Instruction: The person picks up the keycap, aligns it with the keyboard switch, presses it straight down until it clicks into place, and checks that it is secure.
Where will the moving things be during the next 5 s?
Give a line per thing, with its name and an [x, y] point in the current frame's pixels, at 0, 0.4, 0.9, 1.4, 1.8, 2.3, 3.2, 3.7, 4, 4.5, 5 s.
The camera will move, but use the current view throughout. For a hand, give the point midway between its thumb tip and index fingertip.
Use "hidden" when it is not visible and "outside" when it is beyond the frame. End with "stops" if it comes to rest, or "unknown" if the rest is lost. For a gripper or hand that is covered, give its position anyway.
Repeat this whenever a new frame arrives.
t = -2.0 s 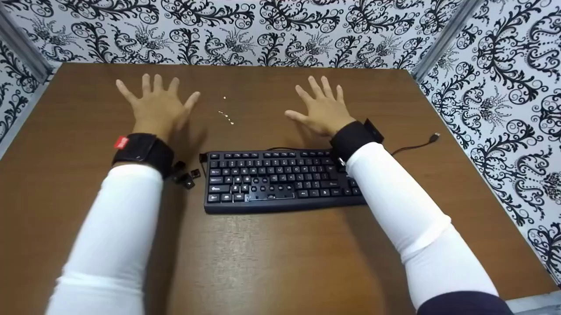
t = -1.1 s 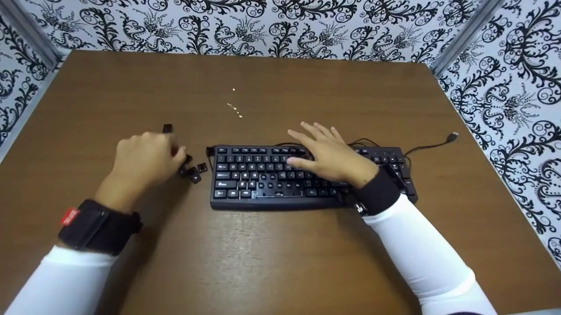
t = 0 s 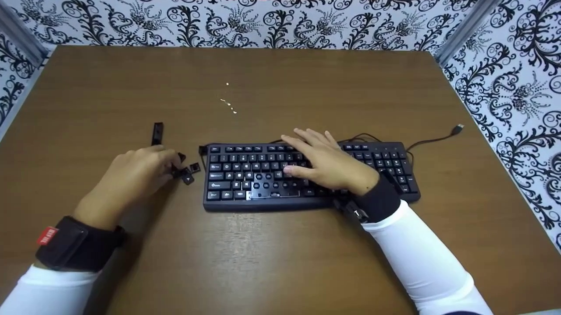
black keycap: hidden hidden [173, 173] [173, 172] [175, 168] [216, 164] [256, 178] [257, 181] [256, 182] [255, 182] hidden
left hand: [174, 172] [177, 176] [177, 178] [180, 176] [177, 173] [220, 167] [258, 180] [259, 186] stops

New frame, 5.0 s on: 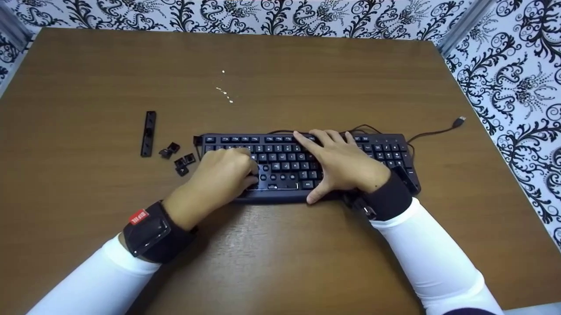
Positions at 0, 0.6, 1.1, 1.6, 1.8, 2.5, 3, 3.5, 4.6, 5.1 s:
black keycap: [182, 171] [182, 171] [182, 171] [182, 171] [182, 171] [182, 170] [181, 170] [182, 170] [181, 168] [205, 162]
left hand: [258, 181] [258, 180] [258, 181] [257, 181] [256, 181] [213, 162] [184, 171] [183, 172] [185, 171] [208, 164]

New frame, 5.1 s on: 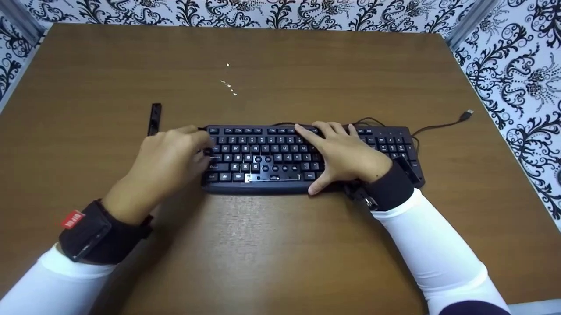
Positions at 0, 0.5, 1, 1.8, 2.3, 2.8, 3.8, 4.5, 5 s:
black keycap: [208, 151] [254, 161] [265, 166] stops
left hand: [211, 154] [261, 165] [266, 167] [270, 170] [271, 170] [248, 155] [189, 152] [189, 152] [188, 156]

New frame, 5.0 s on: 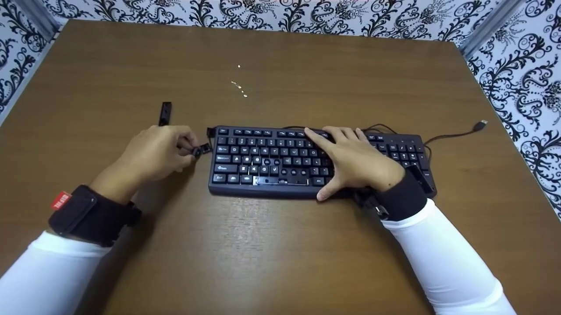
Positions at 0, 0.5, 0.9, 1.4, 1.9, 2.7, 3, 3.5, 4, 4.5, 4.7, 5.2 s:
black keycap: [196, 152] [192, 155] [189, 157] [189, 157] [199, 147] [231, 152] [232, 157] [238, 152] [239, 152] [253, 154] [271, 164] [282, 170]
left hand: [196, 156] [190, 159] [191, 162] [191, 161] [198, 152] [240, 157] [243, 160] [244, 155] [245, 158] [260, 160] [277, 166] [285, 170]

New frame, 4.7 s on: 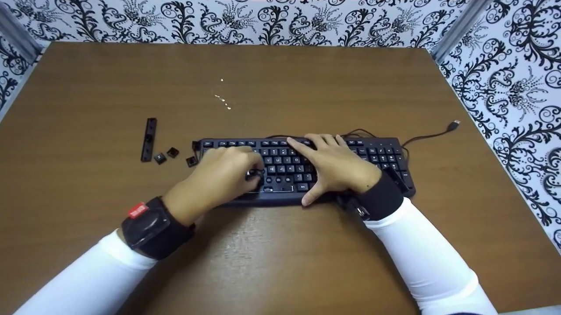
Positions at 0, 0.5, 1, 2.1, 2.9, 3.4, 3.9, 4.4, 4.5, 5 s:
black keycap: [255, 173] [267, 178] [268, 178] hidden [269, 179] stops
left hand: [261, 175] [269, 179] [271, 180] [267, 183] [259, 173] [182, 151] [157, 154] [169, 156] [179, 156] [196, 165]

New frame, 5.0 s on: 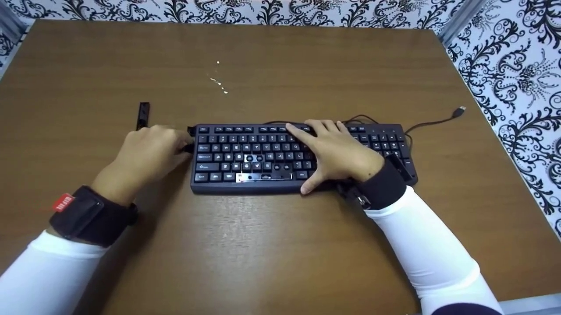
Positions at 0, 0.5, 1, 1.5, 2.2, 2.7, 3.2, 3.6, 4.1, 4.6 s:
black keycap: [188, 148] [182, 147] [179, 145] [178, 146] [177, 144] [177, 143] [187, 135] [266, 159] hidden hidden
left hand: [192, 151] [184, 149] [180, 148] [180, 148] [179, 146] [178, 148] [190, 142] [265, 162] [282, 164] [284, 159]

